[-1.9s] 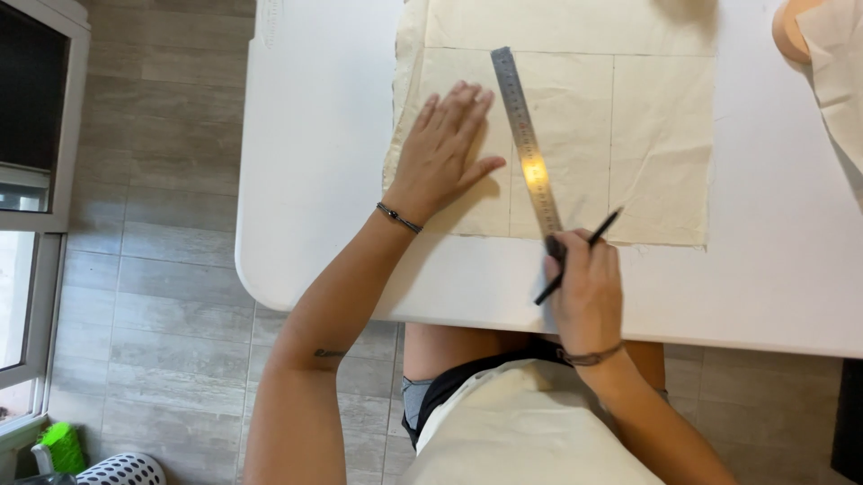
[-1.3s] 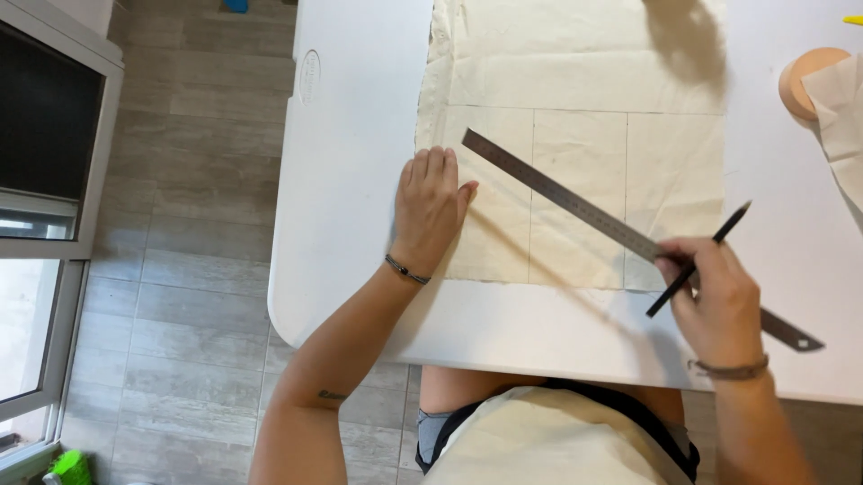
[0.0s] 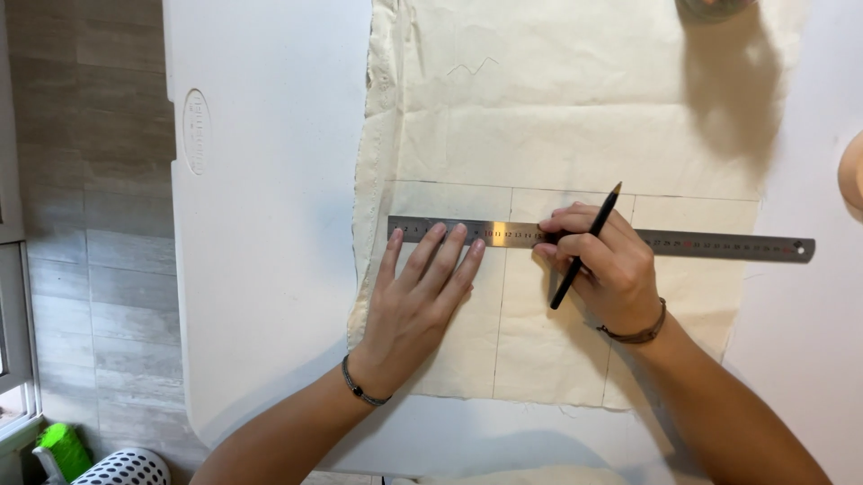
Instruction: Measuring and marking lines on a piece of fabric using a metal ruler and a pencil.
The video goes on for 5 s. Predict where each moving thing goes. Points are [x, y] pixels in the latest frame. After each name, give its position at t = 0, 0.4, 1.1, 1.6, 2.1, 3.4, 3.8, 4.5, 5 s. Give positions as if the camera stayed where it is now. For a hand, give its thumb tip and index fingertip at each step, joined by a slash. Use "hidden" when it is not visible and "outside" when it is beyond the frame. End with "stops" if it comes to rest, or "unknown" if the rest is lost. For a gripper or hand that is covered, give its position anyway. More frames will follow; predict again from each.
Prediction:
metal ruler: [599, 238] [598, 236] [599, 234] [590, 242] [581, 259] [573, 281] [572, 313] [581, 320] [581, 335]
black pencil: [587, 245] [589, 242] [589, 243] [581, 247] [439, 194] [564, 281] [600, 351] [620, 353] [627, 364]
left hand: [473, 282]/[485, 245] [473, 279]/[486, 242] [475, 279]/[486, 241] [510, 340]/[497, 253] [509, 347]/[484, 259] [509, 343]/[477, 260] [491, 354]/[476, 298] [486, 359]/[481, 314] [482, 365]/[481, 328]
right hand: [537, 241]/[557, 256] [535, 239]/[557, 252] [537, 241]/[559, 253] [529, 243]/[553, 257] [396, 233]/[386, 222] [545, 261]/[547, 253] [575, 320]/[583, 318] [599, 319]/[595, 332] [591, 340]/[601, 349]

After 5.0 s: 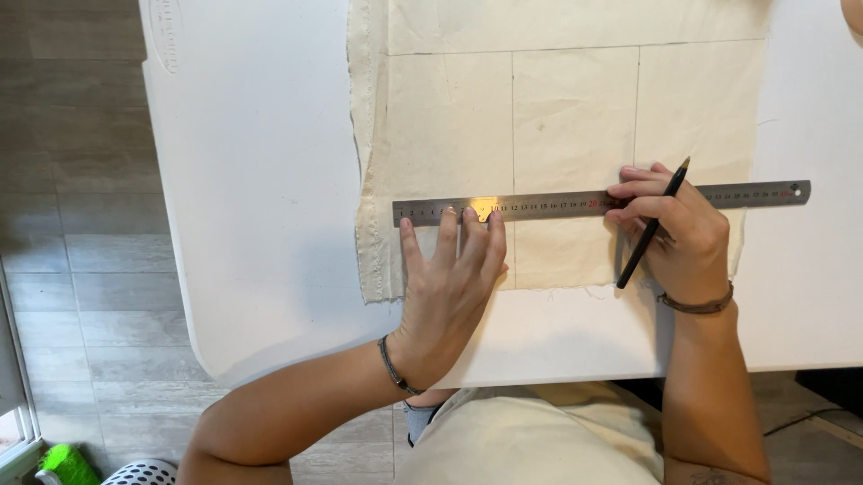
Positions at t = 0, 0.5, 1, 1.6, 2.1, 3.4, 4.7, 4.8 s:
metal ruler: [601, 203] [600, 205] [601, 205] [599, 205] [596, 208] [578, 221] [600, 263] [600, 265]
black pencil: [653, 224] [655, 223] [656, 222] [654, 224] [655, 224] [427, 194] [624, 283] [625, 285]
left hand: [501, 264]/[497, 214] [500, 264]/[496, 217] [500, 261]/[498, 216] [502, 260]/[494, 219] [476, 257]/[495, 216] [465, 251]/[484, 214] [512, 314]/[494, 276] [509, 311]/[494, 279]
right hand: [611, 209]/[624, 215] [611, 211]/[628, 217] [611, 211]/[631, 218] [610, 212]/[630, 221] [611, 210]/[631, 221] [400, 218]/[395, 213] [580, 265]/[590, 266] [581, 267]/[590, 268]

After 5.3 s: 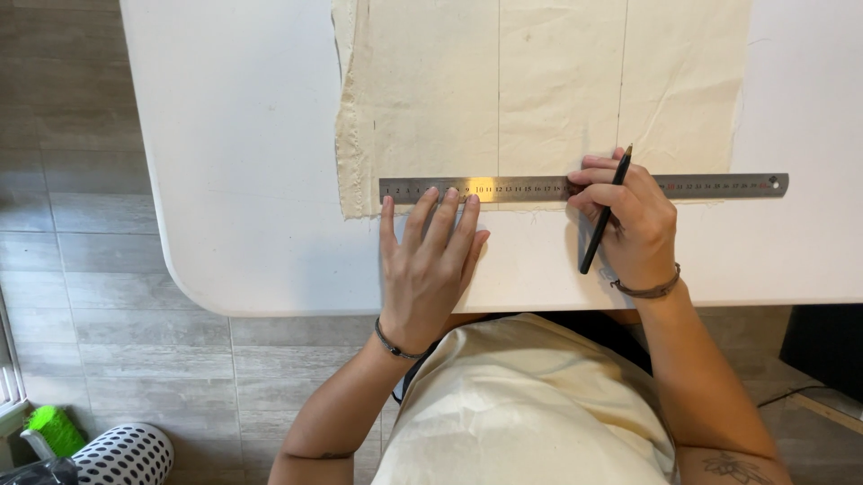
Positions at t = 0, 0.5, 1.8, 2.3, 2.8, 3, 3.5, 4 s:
metal ruler: [583, 189] [583, 189] [557, 202] [559, 199] [589, 194] [588, 206] [583, 102] [344, 28]
black pencil: [607, 209] [608, 210] [417, 154] [473, 143] [645, 184] [633, 202] [702, 106] [377, 44]
left hand: [486, 229]/[477, 199] [489, 231]/[477, 200] [516, 260]/[473, 216] [516, 260]/[474, 205] [369, 95]/[395, 45] [354, 41]/[366, 41] [345, 32]/[346, 28] [300, 32]/outside
right hand: [567, 191]/[576, 197] [567, 192]/[577, 198] [378, 184]/[380, 178] [424, 145]/[409, 134] [615, 208]/[621, 186] [613, 210]/[614, 203] [652, 127]/[648, 111] [354, 56]/[373, 48]

